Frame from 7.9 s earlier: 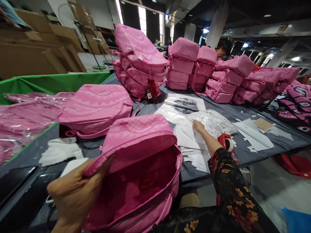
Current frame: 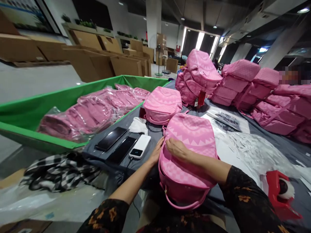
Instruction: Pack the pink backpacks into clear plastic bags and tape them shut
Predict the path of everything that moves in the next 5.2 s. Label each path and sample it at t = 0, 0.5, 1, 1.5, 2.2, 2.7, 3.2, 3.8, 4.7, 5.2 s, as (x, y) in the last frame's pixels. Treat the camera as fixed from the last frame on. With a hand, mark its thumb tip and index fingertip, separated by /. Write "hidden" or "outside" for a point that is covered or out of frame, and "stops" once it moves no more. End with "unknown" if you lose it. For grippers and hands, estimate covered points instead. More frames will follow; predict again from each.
pink backpack: (189, 159) (191, 164) (182, 156) (195, 148) (191, 146) (191, 143) (195, 143) (197, 145) (195, 144) (201, 146)
right hand: (170, 144)/(168, 143) (161, 152)/(160, 149) (158, 133)/(165, 136) (214, 188)/(210, 183) (217, 142)/(217, 144) (214, 189)/(211, 181) (196, 191)/(193, 194) (187, 209)/(189, 210) (216, 182)/(210, 192) (218, 188)/(219, 191)

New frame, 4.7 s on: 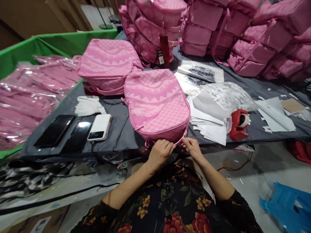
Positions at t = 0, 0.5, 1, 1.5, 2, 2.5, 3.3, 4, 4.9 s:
pink backpack: (157, 106) (158, 105) (152, 106) (148, 107) stops
white tissue paper sheet: hidden hidden hidden (207, 125) (207, 131) (187, 157) (182, 154) (188, 151) (177, 150)
right hand: (184, 133)/(182, 142) (177, 139)/(181, 140) (134, 165)/(138, 156) (206, 127)/(208, 127) (207, 128)/(208, 131) (186, 152)/(189, 150) (178, 143)/(180, 146) (179, 136)/(182, 140) (168, 139)/(173, 139)

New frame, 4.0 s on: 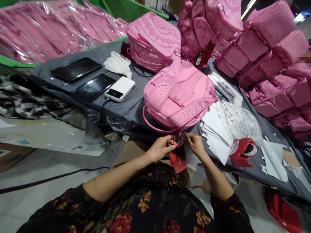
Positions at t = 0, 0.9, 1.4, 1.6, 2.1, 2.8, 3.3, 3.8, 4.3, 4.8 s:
white tissue paper sheet: (191, 155) (182, 150) (183, 152) (183, 153) (175, 147) (175, 144) (174, 144) (178, 146) (185, 152) (185, 148)
left hand: (176, 146)/(178, 139) (176, 136)/(173, 134) (177, 132)/(176, 134) (179, 130)/(176, 132) (177, 134)/(175, 133) (179, 135)/(175, 134) (177, 137)/(175, 134) (183, 137)/(180, 134) (186, 139)/(181, 138) (188, 141)/(181, 138)
right hand: (188, 137)/(189, 143) (179, 134)/(182, 137) (188, 131)/(186, 132) (187, 130)/(186, 130) (177, 138)/(176, 135) (180, 134)/(179, 135) (180, 134)/(180, 136) (180, 134)/(180, 135) (250, 160)/(249, 165) unknown

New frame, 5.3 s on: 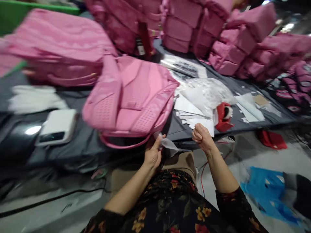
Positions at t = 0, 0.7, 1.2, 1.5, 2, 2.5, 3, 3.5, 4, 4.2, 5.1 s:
pink backpack: (131, 98) (131, 98) (131, 98) (131, 98) (131, 98) (143, 113) (152, 124) (155, 125) (157, 126) (152, 125) (147, 130)
white tissue paper sheet: (168, 145) (164, 145) (160, 146) (161, 148) hidden hidden hidden hidden hidden hidden hidden
left hand: (161, 136)/(159, 135) (153, 135)/(157, 131) (157, 134)/(155, 132) (157, 133)/(156, 133) (122, 96)/(128, 106) unknown
right hand: (193, 124)/(197, 130) (159, 133)/(163, 132) (160, 134)/(162, 132) (154, 133)/(165, 139) (164, 151)/(170, 149) (180, 115)/(180, 115) (98, 68)/(96, 67) (118, 75)/(123, 80) (112, 87)/(118, 91) (104, 75)/(101, 73) (181, 85)/(183, 91)

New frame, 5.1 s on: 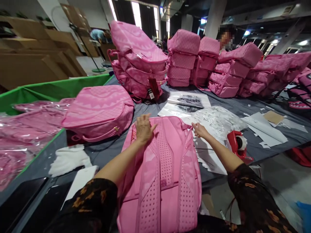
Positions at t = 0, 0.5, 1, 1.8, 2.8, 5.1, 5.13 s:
pink backpack: (161, 173) (164, 169) (163, 174) (165, 170) (162, 171) (161, 164) (161, 162)
left hand: (158, 124)/(154, 118) (181, 123)/(179, 112) (186, 121)/(180, 108) unknown
right hand: (189, 123)/(192, 128) (181, 123)/(184, 123) (185, 112)/(190, 115) (162, 121)/(166, 118) (163, 128)/(161, 121) (142, 130)/(138, 126) (144, 133)/(140, 128)

